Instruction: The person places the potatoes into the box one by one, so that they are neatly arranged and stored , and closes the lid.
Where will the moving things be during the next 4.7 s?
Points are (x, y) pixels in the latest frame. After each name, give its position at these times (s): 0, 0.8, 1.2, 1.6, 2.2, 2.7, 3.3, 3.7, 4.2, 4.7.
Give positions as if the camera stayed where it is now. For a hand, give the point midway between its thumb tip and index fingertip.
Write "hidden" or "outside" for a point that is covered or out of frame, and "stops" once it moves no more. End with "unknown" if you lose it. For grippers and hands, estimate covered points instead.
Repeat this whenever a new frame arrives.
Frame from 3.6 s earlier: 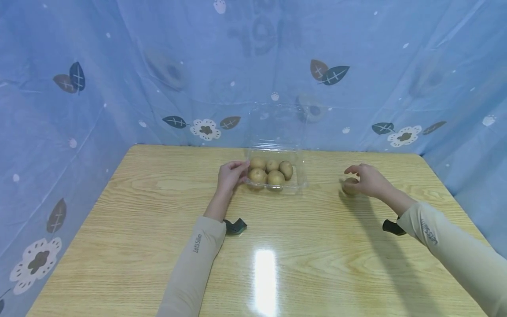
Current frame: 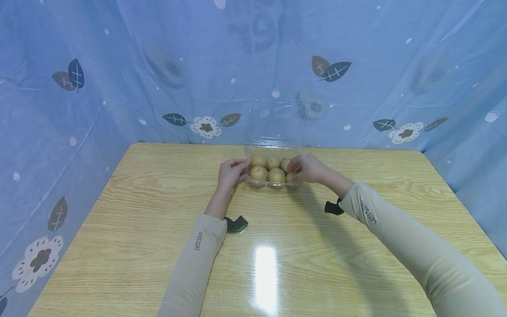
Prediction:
left hand: (250, 160) (250, 160) (249, 157) (248, 120) (251, 106) (248, 126) (246, 164) (249, 174) (248, 180) (249, 180)
right hand: (292, 176) (293, 171) (295, 162) (311, 127) (310, 115) (318, 131) (314, 170) (313, 175) (310, 184) (310, 186)

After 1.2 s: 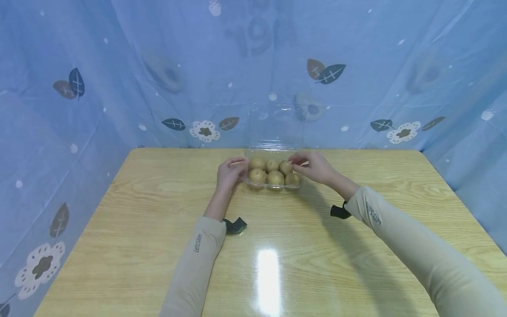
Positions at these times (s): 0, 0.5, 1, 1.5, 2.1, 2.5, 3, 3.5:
left hand: (247, 160) (246, 123) (248, 109) (245, 129) (245, 167) (247, 177) (247, 183) (248, 183)
right hand: (293, 164) (309, 129) (307, 117) (315, 133) (312, 171) (311, 176) (309, 186) (309, 188)

